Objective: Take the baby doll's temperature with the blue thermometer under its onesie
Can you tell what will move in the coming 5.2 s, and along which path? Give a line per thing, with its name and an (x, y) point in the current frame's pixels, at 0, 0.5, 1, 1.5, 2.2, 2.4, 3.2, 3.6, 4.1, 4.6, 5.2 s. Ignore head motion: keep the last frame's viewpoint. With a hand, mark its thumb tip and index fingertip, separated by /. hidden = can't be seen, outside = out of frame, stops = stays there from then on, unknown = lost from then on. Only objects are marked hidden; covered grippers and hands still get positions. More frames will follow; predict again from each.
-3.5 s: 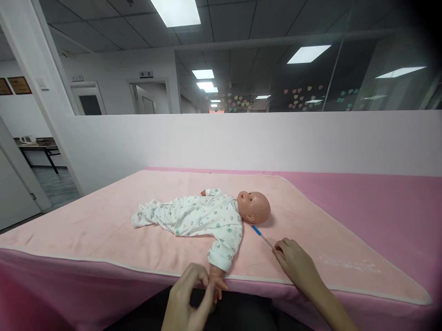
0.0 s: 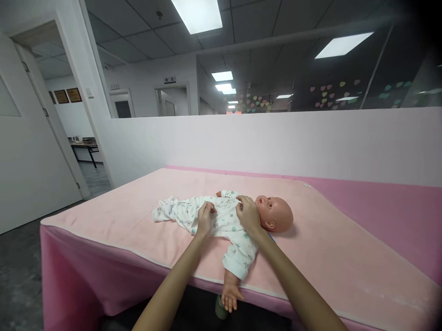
left hand: (210, 204)/(213, 212) (231, 201)/(233, 198) (240, 204)/(241, 206) (239, 203)/(242, 207) (238, 202)/(240, 205) (239, 204)/(240, 207) (239, 206)/(240, 209) (230, 203)/(233, 203) (231, 209)/(232, 211) (229, 207)/(230, 211) (226, 208)/(228, 207)
right hand: (241, 206)/(236, 201) (244, 208)/(237, 205) (246, 208)/(242, 203) (246, 208)/(242, 202) (244, 207)/(239, 207) (243, 207)/(239, 203) (242, 209)/(238, 207) (247, 207)/(242, 204) (240, 213)/(235, 210) (232, 211)/(231, 210) (234, 210)/(234, 212)

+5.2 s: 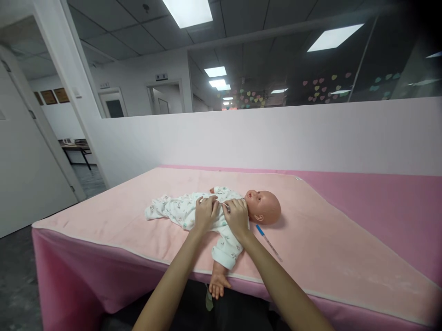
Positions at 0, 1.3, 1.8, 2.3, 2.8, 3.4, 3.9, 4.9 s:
left hand: (216, 203)/(218, 203) (203, 204)/(203, 195) (202, 203)/(202, 195) (203, 203)/(202, 197) (206, 205)/(208, 203) (205, 193)/(206, 189) (235, 201)/(234, 201) (223, 188)/(225, 182)
right hand: (224, 205)/(224, 207) (209, 207)/(205, 206) (209, 207)/(208, 205) (210, 207)/(206, 206) (212, 205)/(212, 204) (256, 229)/(254, 229) (288, 250)/(285, 250) (240, 187)/(239, 195)

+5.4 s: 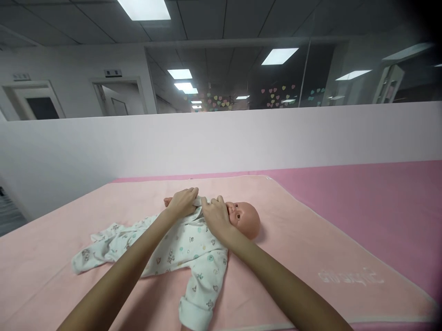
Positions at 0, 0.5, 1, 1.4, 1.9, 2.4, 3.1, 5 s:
left hand: (195, 203)/(198, 198) (196, 215)/(202, 206) (186, 201)/(185, 205) (187, 205)/(187, 207) (187, 202)/(185, 212) (184, 204)/(184, 210) stops
right hand: (213, 212)/(206, 208) (212, 214)/(205, 215) (231, 212)/(230, 213) (247, 200)/(244, 202) (248, 202)/(244, 202) (248, 203)/(243, 204) stops

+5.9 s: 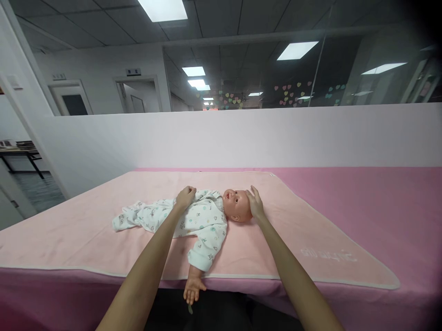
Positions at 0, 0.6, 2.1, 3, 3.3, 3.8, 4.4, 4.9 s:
blue-tipped thermometer: hidden hidden (195, 207) (215, 187) (203, 192) (209, 200) (255, 240) (253, 239)
left hand: (194, 189)/(194, 193) (193, 187)/(193, 193) (198, 204)/(200, 201) (195, 203)/(198, 202) (197, 204)/(200, 205) (197, 204)/(199, 205) (196, 202)/(199, 202) (217, 195)/(215, 202)
right hand: (247, 191)/(243, 190) (251, 189)/(245, 195) (212, 196)/(212, 198) (234, 188)/(230, 189) (220, 194)/(219, 190) (229, 199)/(227, 193) (266, 251)/(265, 246) (209, 204)/(209, 200)

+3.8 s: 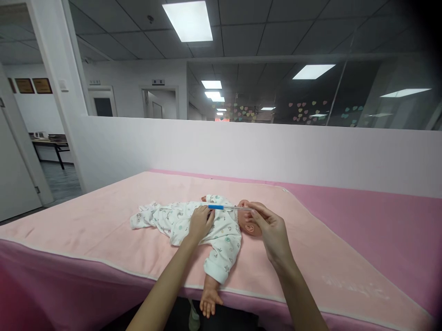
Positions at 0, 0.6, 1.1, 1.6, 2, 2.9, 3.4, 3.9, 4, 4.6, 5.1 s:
blue-tipped thermometer: (230, 208) (271, 257) stops
left hand: (214, 211)/(215, 213) (213, 209)/(215, 209) (233, 204)/(230, 211) (227, 202)/(227, 204) (228, 208)/(229, 209) (227, 208)/(228, 213) (224, 209)/(225, 207) (217, 211)/(219, 205) (212, 214)/(215, 208) (210, 218)/(210, 213) (210, 216)/(212, 213)
right hand: (253, 209)/(249, 203) (284, 271)/(283, 265) (225, 212)/(225, 208) (230, 212)/(226, 211) (231, 211)/(226, 210) (231, 211)/(228, 208) (228, 212)/(226, 214) (222, 217)/(215, 207) (217, 215)/(212, 208) (215, 217)/(213, 213) (215, 213)/(212, 213)

